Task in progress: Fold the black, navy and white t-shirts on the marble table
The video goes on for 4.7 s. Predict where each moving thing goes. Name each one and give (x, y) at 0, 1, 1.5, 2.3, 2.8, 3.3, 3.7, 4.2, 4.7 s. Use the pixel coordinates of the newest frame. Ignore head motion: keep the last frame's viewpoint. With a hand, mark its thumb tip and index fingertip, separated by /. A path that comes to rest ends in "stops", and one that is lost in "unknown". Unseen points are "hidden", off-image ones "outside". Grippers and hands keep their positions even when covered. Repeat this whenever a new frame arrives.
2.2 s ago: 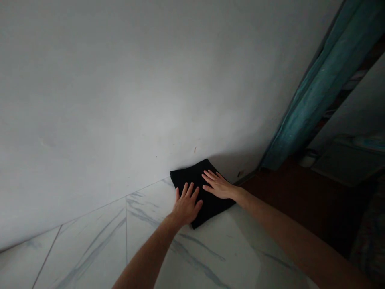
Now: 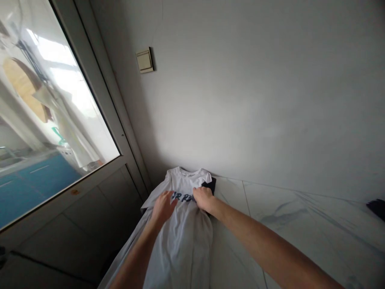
white printed t-shirt: (177, 231) (177, 220) outside outside (289, 252) (280, 246) (282, 251) (288, 260) (286, 263)
loose black t-shirt: (209, 185) (209, 185) (209, 185) (209, 185) (209, 185) (209, 185) (209, 185) (202, 213) (187, 222)
left hand: (175, 198)/(175, 192) (163, 171)/(166, 169) unknown
right hand: (195, 199)/(193, 196) (207, 198)/(201, 194) outside (370, 221)/(369, 222) (318, 199)/(312, 194) (314, 193)/(313, 195) (365, 226)/(371, 231) outside outside

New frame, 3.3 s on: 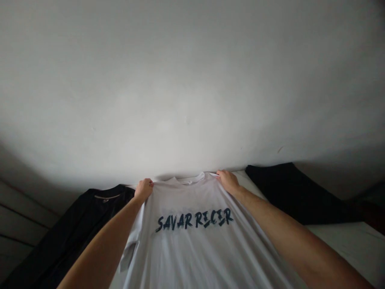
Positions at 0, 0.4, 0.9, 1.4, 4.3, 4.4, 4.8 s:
white printed t-shirt: (199, 237) (199, 242) (201, 251) (200, 255) (196, 250) (196, 245) (197, 240)
loose black t-shirt: (75, 229) (75, 229) (74, 264) (56, 288) (152, 214) stops
left hand: (152, 184)/(153, 185) (137, 198)/(138, 199) (126, 195)/(122, 205) (83, 212)/(83, 203) (249, 194)/(248, 192) (250, 195)/(250, 193) (251, 181)/(251, 182)
right hand: (216, 176)/(217, 178) (242, 193)/(246, 195) (256, 212)/(262, 215) (263, 220)/(266, 213) unknown

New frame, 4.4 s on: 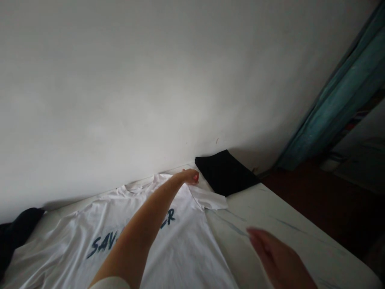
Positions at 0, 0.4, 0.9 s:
left hand: (197, 184)/(197, 183) (195, 172)/(195, 173) (185, 170)/(186, 165)
right hand: (242, 221)/(236, 223) (216, 198)/(222, 205) (219, 181)/(217, 175)

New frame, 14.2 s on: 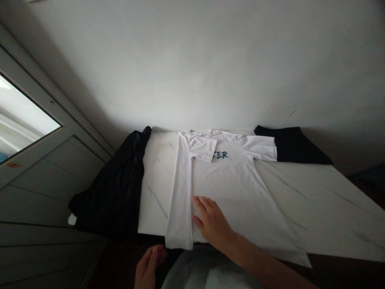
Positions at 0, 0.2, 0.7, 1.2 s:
left hand: (159, 249)/(163, 250) (163, 241)/(168, 243) (203, 153)/(204, 146) (209, 146)/(208, 140)
right hand: (192, 219)/(188, 202) (196, 233)/(191, 226) (227, 192)/(222, 189) (270, 156)/(276, 158)

